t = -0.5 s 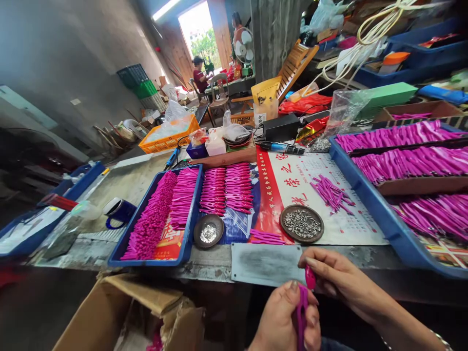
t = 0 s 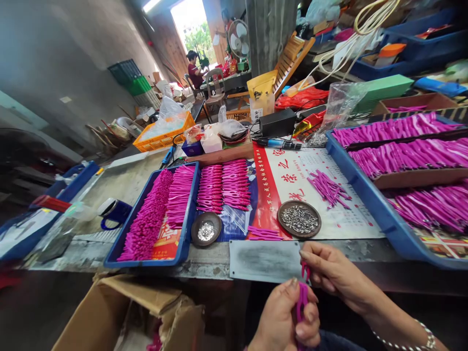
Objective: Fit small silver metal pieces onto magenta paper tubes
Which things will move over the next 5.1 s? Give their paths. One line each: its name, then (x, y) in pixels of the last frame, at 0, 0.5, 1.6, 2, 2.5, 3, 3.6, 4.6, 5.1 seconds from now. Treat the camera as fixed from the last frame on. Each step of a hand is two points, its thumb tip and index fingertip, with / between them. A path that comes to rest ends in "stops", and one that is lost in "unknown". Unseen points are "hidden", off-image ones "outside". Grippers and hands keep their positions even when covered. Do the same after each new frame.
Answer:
magenta forked tube assembly: (301, 308) (298, 306) (288, 294) (288, 282) (287, 284) (289, 288) (290, 291) (290, 299) (286, 299)
short magenta tip piece: (306, 270) (300, 277) (285, 268) (286, 260) (285, 263) (287, 265) (287, 264) (288, 269) (281, 267)
left hand: (296, 277)/(312, 296) (294, 275)/(308, 293) (283, 267)/(295, 276) (282, 264)/(296, 276) (281, 268)/(295, 281) (284, 268)/(297, 281) (286, 267)/(297, 277) (287, 272)/(297, 281) (283, 270)/(292, 281)
right hand: (298, 250)/(310, 266) (286, 258)/(304, 270) (279, 252)/(291, 268) (295, 226)/(296, 230) (297, 216)/(296, 221) (295, 216)/(300, 221) (293, 264)/(301, 276) (286, 273)/(283, 269) (279, 264)/(281, 269)

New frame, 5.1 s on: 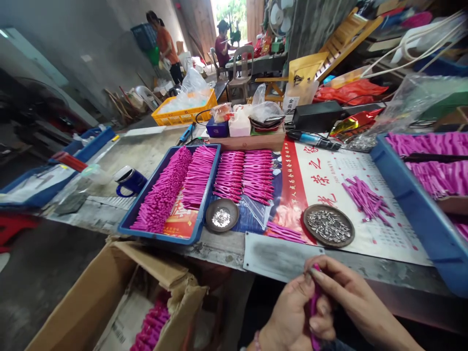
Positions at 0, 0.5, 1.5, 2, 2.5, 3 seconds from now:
magenta forked tube assembly: (314, 305) (308, 300) (335, 303) (344, 308) (335, 309) (333, 313)
short magenta tip piece: (316, 272) (310, 272) (334, 279) (343, 279) (334, 279) (334, 284)
left hand: (312, 274)/(320, 287) (304, 274)/(317, 289) (330, 280)/(344, 298) (340, 281)/(353, 296) (330, 282)/(341, 308) (330, 284)/(339, 298)
right hand: (313, 268)/(309, 273) (323, 251)/(320, 250) (342, 225)/(333, 224) (374, 272)/(353, 266) (356, 294)/(343, 297) (345, 293)/(341, 295)

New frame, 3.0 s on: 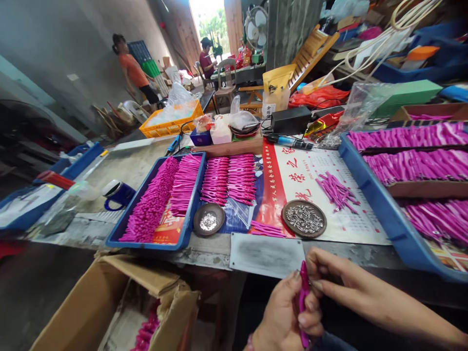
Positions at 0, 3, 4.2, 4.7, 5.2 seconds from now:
thin magenta tube: hidden hidden (323, 176) (322, 207) (320, 269)
left hand: (300, 271)/(310, 284) (262, 220)/(262, 219) unknown

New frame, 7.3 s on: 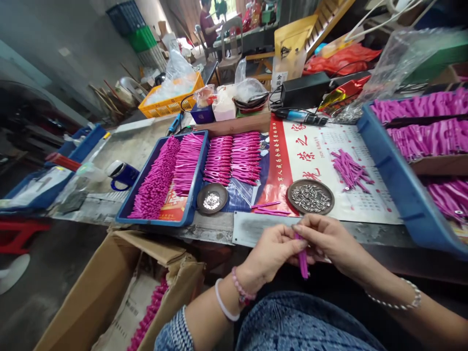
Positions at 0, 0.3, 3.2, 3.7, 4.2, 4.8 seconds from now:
thin magenta tube: (301, 255) (298, 226) hidden hidden (317, 273) (315, 274)
thin magenta tube: (305, 257) (301, 228) hidden hidden (323, 272) (321, 273)
short magenta tip piece: hidden hidden hidden (354, 252) (334, 247) (327, 252)
left hand: (312, 240)/(300, 240) (311, 226)/(298, 225) unknown
right hand: (292, 225)/(304, 236) (296, 217)/(298, 222) outside (354, 239)/(345, 247) (337, 231)/(327, 238) (318, 230)/(330, 247)

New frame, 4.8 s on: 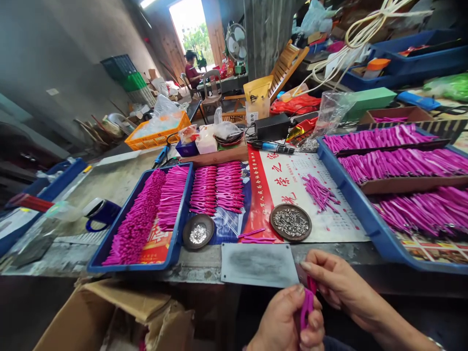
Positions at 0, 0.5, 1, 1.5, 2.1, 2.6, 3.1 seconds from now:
thin magenta tube: (305, 312) (297, 315) (290, 310) (284, 296) (275, 281) (276, 286) hidden
thin magenta tube: (310, 310) (301, 313) (294, 309) (288, 295) (278, 280) (279, 285) hidden
short magenta tip piece: (312, 284) (299, 286) (290, 282) (285, 276) (275, 257) (276, 262) hidden
left hand: (304, 285)/(317, 304) (296, 283)/(308, 298) (286, 280)/(299, 291) (280, 273)/(293, 286) (270, 262)/(284, 270) (266, 271)/(283, 276) unknown
right hand: (299, 262)/(314, 277) (290, 265)/(300, 283) (282, 263)/(295, 281) (276, 258)/(290, 272) (284, 228)/(282, 227) (293, 218)/(289, 222) (291, 215)/(293, 220)

